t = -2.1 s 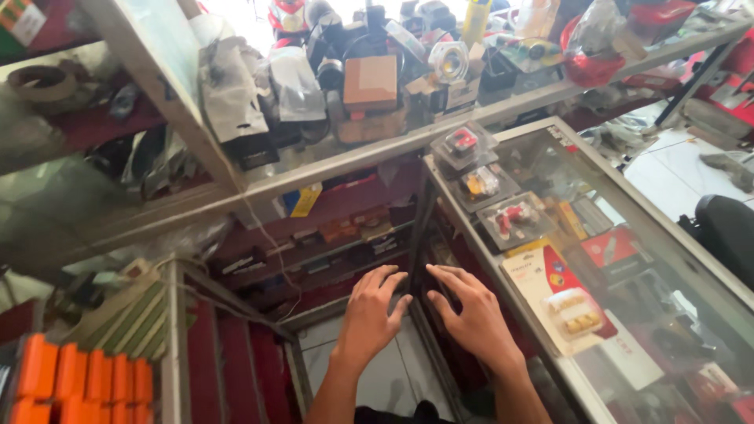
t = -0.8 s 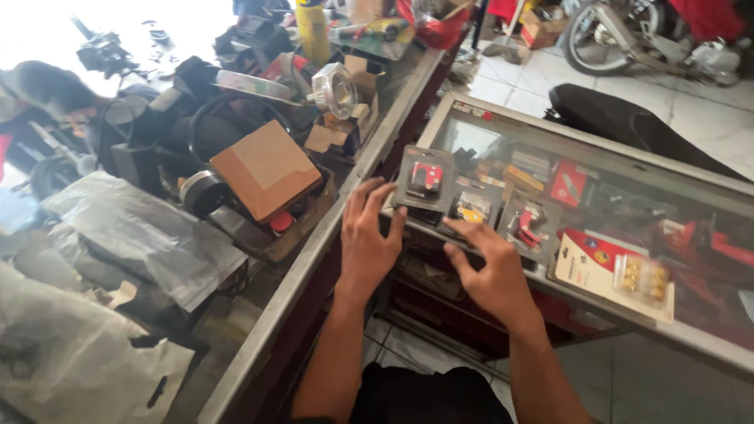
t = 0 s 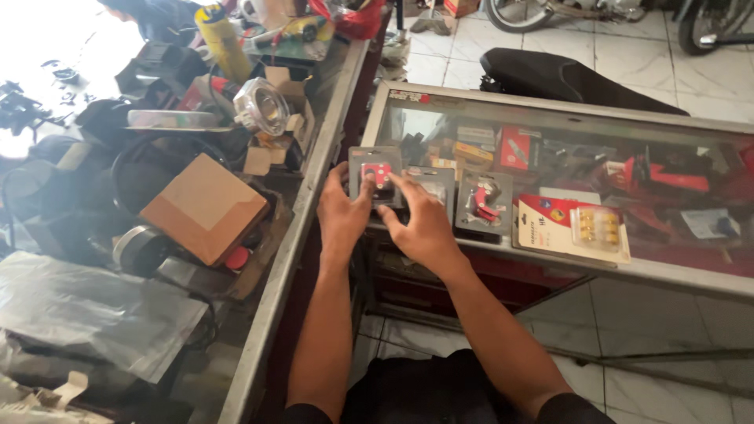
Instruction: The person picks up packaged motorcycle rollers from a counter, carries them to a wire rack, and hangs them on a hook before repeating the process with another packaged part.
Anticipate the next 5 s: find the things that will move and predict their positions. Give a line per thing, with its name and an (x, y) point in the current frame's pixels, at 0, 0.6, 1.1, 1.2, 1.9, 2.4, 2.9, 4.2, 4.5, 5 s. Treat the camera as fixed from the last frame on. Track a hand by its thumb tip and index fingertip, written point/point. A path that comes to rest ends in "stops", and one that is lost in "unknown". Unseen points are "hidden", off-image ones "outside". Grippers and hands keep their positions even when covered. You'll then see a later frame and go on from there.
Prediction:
grey blister pack with red hook-shaped part: (376, 177) (380, 178) (403, 205) (426, 221) (609, 262) outside outside outside outside hidden
left hand: (371, 176)/(345, 163) (367, 175)/(358, 159) (378, 203)/(376, 182) (398, 220)/(396, 198) (591, 276)/(593, 229) outside outside outside outside unknown
right hand: (381, 210)/(392, 174) (377, 214)/(387, 180) (446, 213)/(449, 187) (459, 227)/(462, 200) (674, 289)/(707, 256) outside outside outside unknown

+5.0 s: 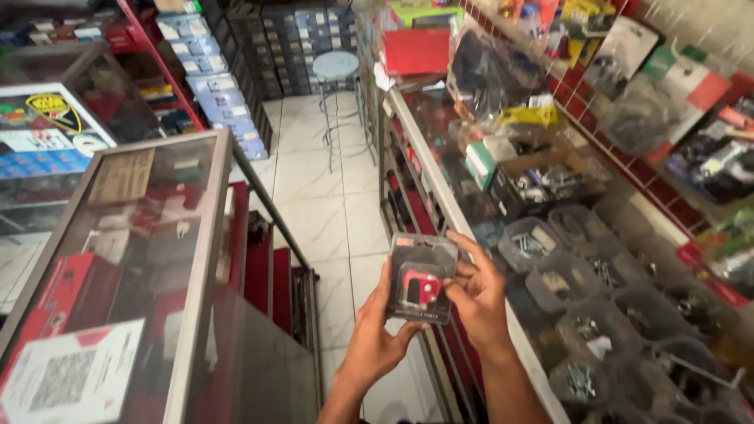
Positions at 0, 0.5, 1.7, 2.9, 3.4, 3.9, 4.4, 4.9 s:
grey blister pack with red hook-shaped part: (422, 280) (398, 198) (355, 88) (396, 19) outside outside outside outside
left hand: (430, 323)/(387, 254) (402, 233)/(370, 179) (338, 97)/(337, 87) (381, 23)/(387, 17) outside outside outside outside
right hand: (446, 281)/(449, 232) (419, 203)/(429, 163) (366, 87)/(367, 84) (405, 20)/(410, 17) outside outside outside outside

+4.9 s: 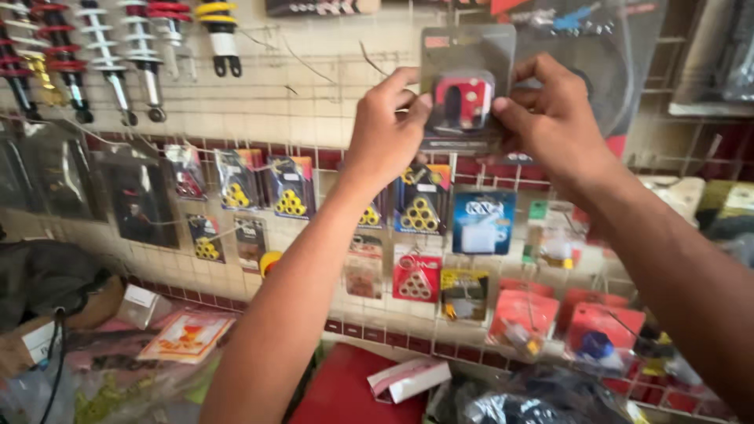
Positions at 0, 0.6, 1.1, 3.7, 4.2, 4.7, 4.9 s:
grey blister pack with red hook-shaped part: (464, 92) outside outside (430, 81) hidden hidden hidden
left hand: (428, 94)/(431, 75) outside (401, 2)/(413, 5) (416, 97)/(413, 77) (384, 117)/(385, 95) (349, 218)/(344, 185) (321, 279)/(312, 243)
right hand: (496, 96)/(500, 82) outside (462, 2)/outside (445, 93)/(448, 90) (411, 123)/(403, 93) (365, 231)/(356, 192) (343, 290)/(333, 246)

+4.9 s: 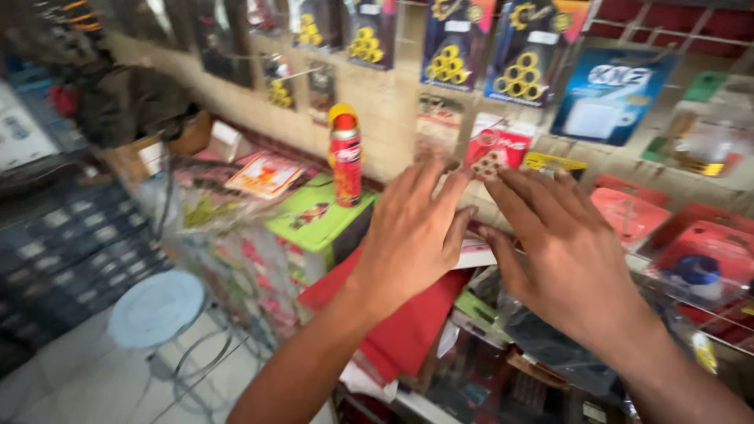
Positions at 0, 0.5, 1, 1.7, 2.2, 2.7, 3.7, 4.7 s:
left hand: (467, 211)/(467, 168) (344, 362)/(330, 323) outside/(305, 411) outside outside unknown
right hand: (493, 234)/(495, 179) (383, 367)/(372, 314) outside/(326, 401) outside outside unknown

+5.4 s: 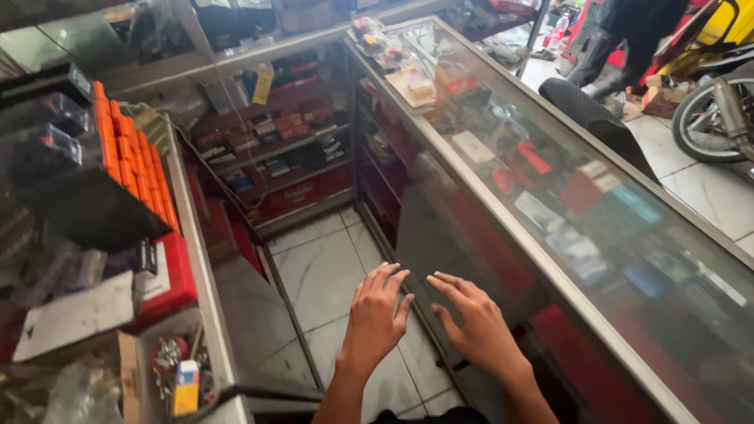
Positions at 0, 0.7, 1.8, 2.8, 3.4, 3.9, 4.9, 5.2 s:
grey blister pack with rounded red part: (366, 27) (366, 27) (366, 27) (366, 27) (375, 14) (374, 18) (367, 14) (363, 4)
left hand: (410, 298)/(405, 272) (336, 215)/(323, 184) (314, 83)/(311, 63) outside (374, 4)/(373, 2) (373, 5)/(372, 6) outside/(367, 2) outside
right hand: (435, 308)/(430, 277) (348, 203)/(347, 183) (327, 90)/(330, 74) (358, 18)/outside (362, 19)/outside (360, 17)/outside (356, 15)/outside (347, 1)/outside

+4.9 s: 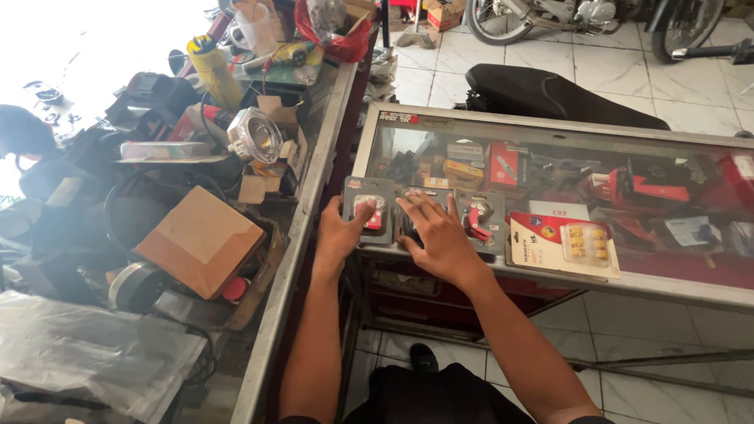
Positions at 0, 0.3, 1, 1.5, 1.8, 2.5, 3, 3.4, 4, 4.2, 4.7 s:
grey blister pack with rounded red part: (369, 212) (366, 210) (426, 248) (511, 279) (602, 325) outside outside outside outside outside outside
left hand: (373, 203)/(356, 200) (367, 203)/(357, 202) (418, 250)/(413, 223) (498, 278)/(499, 251) (628, 329)/(631, 264) outside outside outside outside outside outside
right hand: (398, 241)/(401, 198) (391, 243)/(398, 201) (422, 285)/(469, 229) (550, 323)/(611, 273) (689, 390)/(748, 333) outside outside outside outside outside outside

